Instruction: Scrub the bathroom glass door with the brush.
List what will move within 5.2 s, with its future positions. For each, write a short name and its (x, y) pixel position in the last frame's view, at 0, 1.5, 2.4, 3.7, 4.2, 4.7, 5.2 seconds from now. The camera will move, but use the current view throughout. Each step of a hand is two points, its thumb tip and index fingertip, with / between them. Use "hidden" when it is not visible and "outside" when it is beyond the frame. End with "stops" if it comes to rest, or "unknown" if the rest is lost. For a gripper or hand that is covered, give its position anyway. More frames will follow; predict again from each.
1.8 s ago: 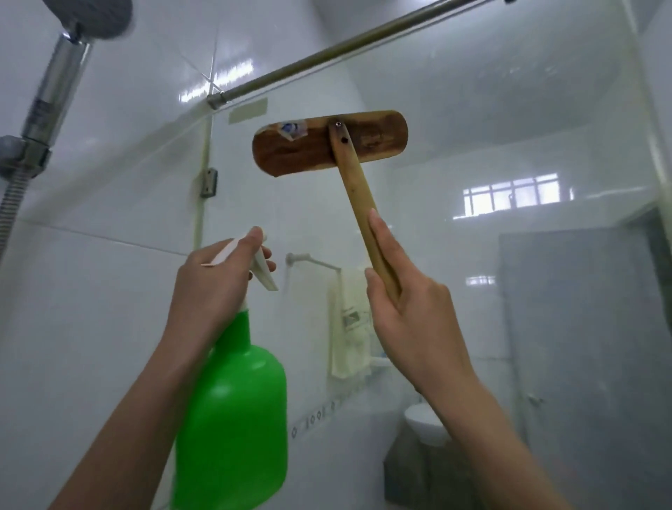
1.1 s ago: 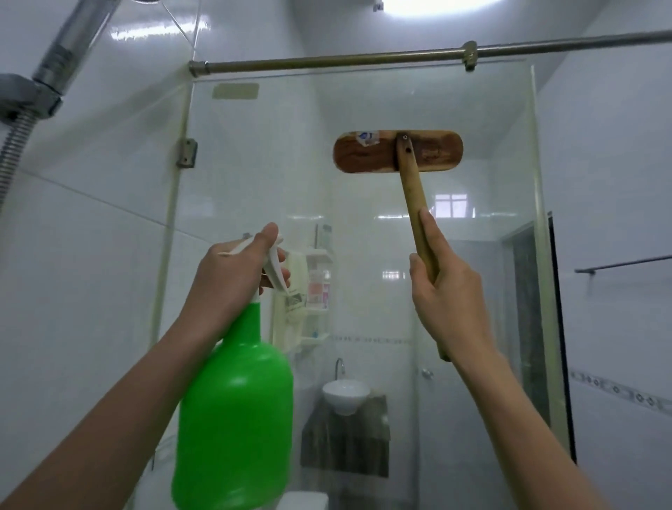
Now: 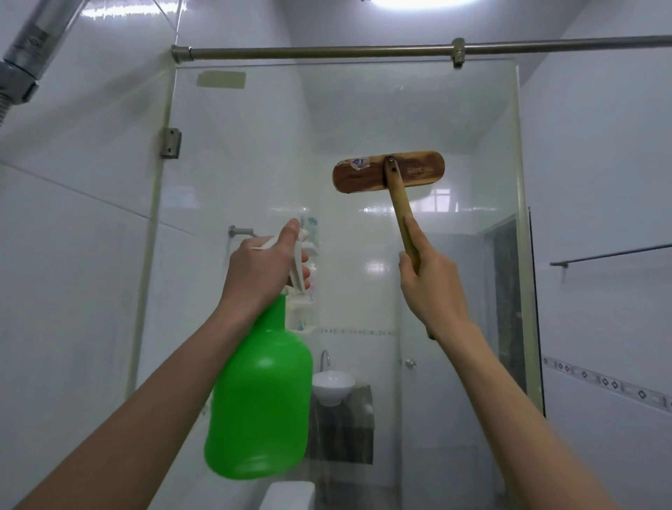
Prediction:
green spray bottle: (262, 379) (252, 406) (147, 467) outside outside outside outside
wooden scrub brush: (399, 200) (446, 227) (317, 329) (236, 330) (199, 300) (219, 308) (250, 363)
left hand: (294, 215)/(310, 260) (285, 254)/(299, 279) (179, 290)/(199, 308) (109, 331)/(132, 346) (92, 348)/(116, 363) (98, 406)/(120, 418) (125, 482)/(152, 489)
right hand: (403, 250)/(412, 208) (446, 282)/(458, 236) (323, 404)/(334, 351) (246, 406)/(250, 355) (220, 362)/(220, 317) (237, 372)/(240, 328) (261, 444)/(272, 399)

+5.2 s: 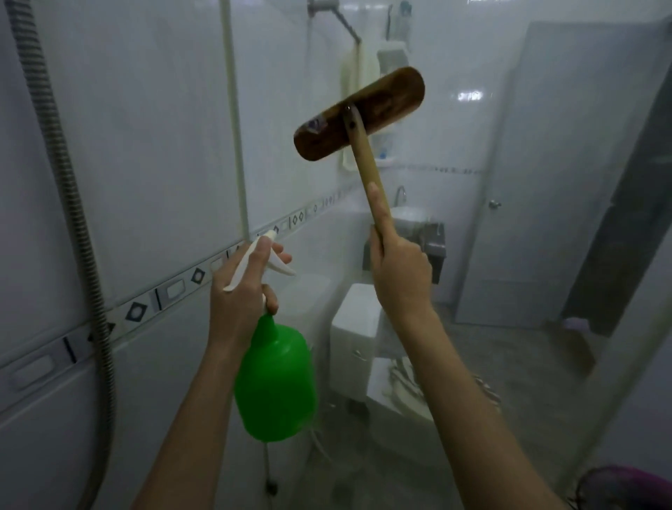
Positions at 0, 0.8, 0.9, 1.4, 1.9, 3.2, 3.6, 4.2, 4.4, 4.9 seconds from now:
green spray bottle: (273, 363) (306, 401) (310, 402) (339, 414) (329, 408) (416, 390) (435, 379) (449, 367) (437, 368) (404, 371)
wooden scrub brush: (360, 145) (414, 198) (429, 242) (451, 258) (460, 281) (595, 300) (624, 329) outside (619, 275) (554, 247)
left hand: (261, 236)/(284, 244) (321, 275)/(335, 286) (330, 277)/(344, 295) (366, 290)/(374, 325) (352, 286)/(363, 317) (439, 277)/(456, 288) (461, 267)/(478, 282) (476, 250)/(495, 266) (462, 249)/(479, 265) (411, 251)/(439, 265)
right hand: (373, 227)/(384, 186) (418, 282)/(434, 244) (430, 324)/(445, 286) (452, 338)/(471, 298) (457, 360)/(475, 321) (576, 374)/(602, 342) (600, 402)/(629, 369) outside (589, 354)/(629, 316) (535, 331)/(562, 291)

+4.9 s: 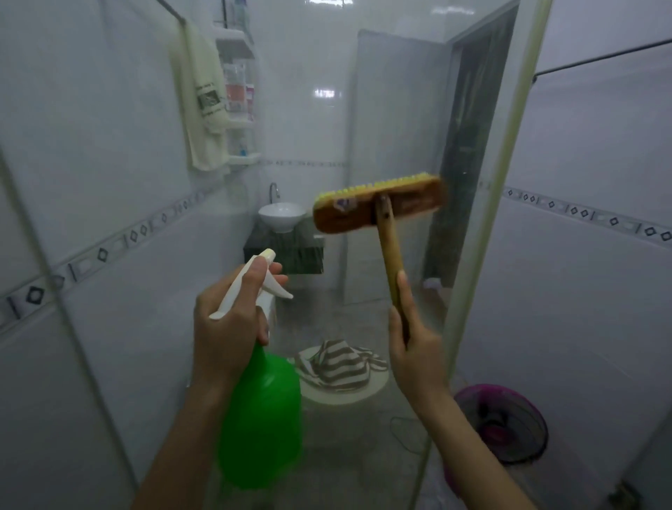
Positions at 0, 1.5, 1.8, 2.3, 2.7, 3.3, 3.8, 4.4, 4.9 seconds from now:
green spray bottle: (262, 396) (40, 458) outside outside outside (78, 407) (161, 452) (211, 501) outside
wooden scrub brush: (388, 233) (207, 232) (90, 167) (90, 198) (12, 5) (286, 197) (302, 288) (308, 272) (343, 252)
left hand: (255, 260)/(284, 272) outside/(41, 283) outside outside outside (45, 264)/(94, 268) (150, 308)/(178, 314) (213, 355)/(237, 356) (246, 381)/(267, 380)
right hand: (386, 311)/(400, 271) (244, 306)/(244, 275) (154, 244)/(149, 201) (146, 275)/(142, 236) (91, 123)/(78, 57) (291, 283)/(300, 241) (315, 362)/(322, 323) (324, 347)/(333, 311) (351, 331)/(364, 296)

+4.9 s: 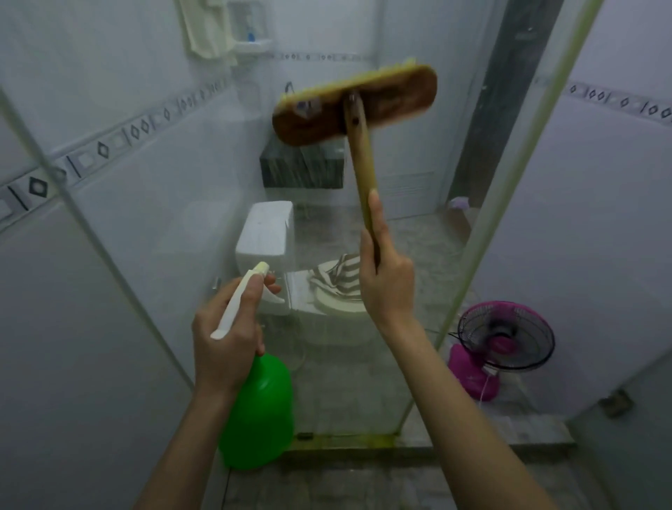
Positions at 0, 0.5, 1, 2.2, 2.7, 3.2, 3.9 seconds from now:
green spray bottle: (260, 392) (337, 409) (368, 431) (333, 438) (325, 454) (321, 453) (330, 459)
wooden scrub brush: (359, 142) (417, 170) (412, 231) (400, 313) (386, 349) (385, 387) (407, 358)
left hand: (251, 276)/(273, 276) (314, 290)/(343, 291) (341, 319)/(365, 317) (331, 367)/(342, 378) (325, 390)/(335, 395) (324, 391)/(333, 393) (336, 396)/(345, 401)
right hand: (365, 234)/(382, 196) (424, 258)/(438, 221) (429, 302)/(436, 269) (396, 341)/(411, 322) (385, 373)/(396, 356) (384, 416)/(393, 402) (403, 384)/(416, 370)

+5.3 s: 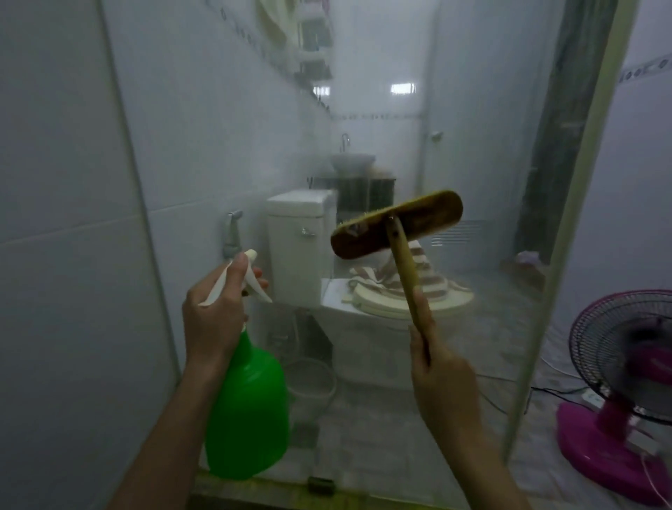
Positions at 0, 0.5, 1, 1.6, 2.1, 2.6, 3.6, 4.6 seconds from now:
green spray bottle: (249, 391) (208, 362) (169, 360) (126, 387) (119, 414) (121, 450) (205, 460) outside
wooden scrub brush: (402, 254) (356, 207) (297, 109) (280, 183) (291, 263) (278, 293) (326, 199) (293, 298)
left hand: (237, 249)/(262, 266) (191, 214)/(221, 230) (151, 203)/(181, 218) (104, 230)/(134, 242) (93, 256)/(123, 269) (112, 288)/(137, 302) (200, 292)/(226, 307) (193, 370)/(216, 389)
right hand: (409, 330)/(424, 285) (362, 279)/(376, 235) (311, 180)/(321, 147) (303, 251)/(309, 213) (316, 328)/(313, 283) (311, 353)/(298, 308) (341, 261)/(348, 219) (313, 358)/(315, 322)

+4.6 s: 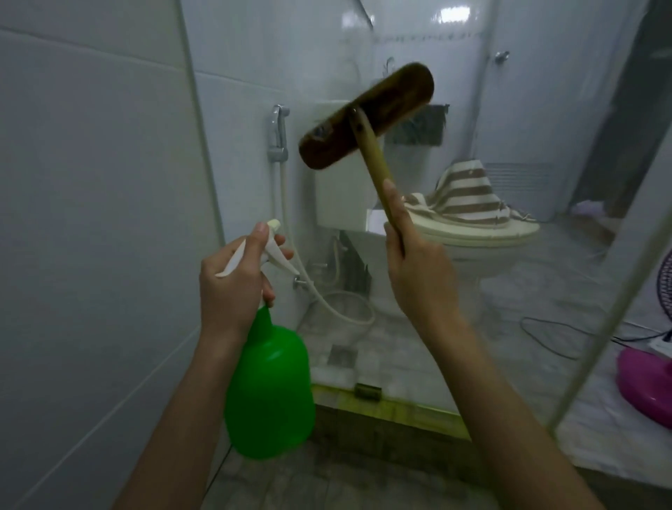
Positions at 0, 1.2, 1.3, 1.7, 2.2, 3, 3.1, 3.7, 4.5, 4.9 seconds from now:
green spray bottle: (269, 368) (222, 428) (222, 433) (236, 456) (245, 484) (241, 503) (240, 504) outside (309, 468) (321, 456)
wooden scrub brush: (371, 149) (290, 205) (282, 212) (292, 259) (308, 316) (282, 357) (318, 370) (399, 396) (437, 353) (433, 321)
left hand: (258, 217)/(286, 235) (194, 290)/(218, 296) (194, 296)/(218, 302) (214, 329)/(236, 333) (222, 360)/(243, 362) (223, 383)/(241, 385) (222, 383)/(240, 386) (275, 384)/(294, 392) (301, 321)/(322, 334) (310, 305)/(336, 316)
right hand: (389, 227)/(396, 180) (326, 266)/(311, 226) (326, 272)/(311, 231) (338, 319)/(317, 277) (355, 377)/(335, 333) (334, 401)/(301, 363) (374, 428)/(340, 384) (428, 468)/(420, 422) (446, 422)/(456, 382) (443, 393)/(454, 353)

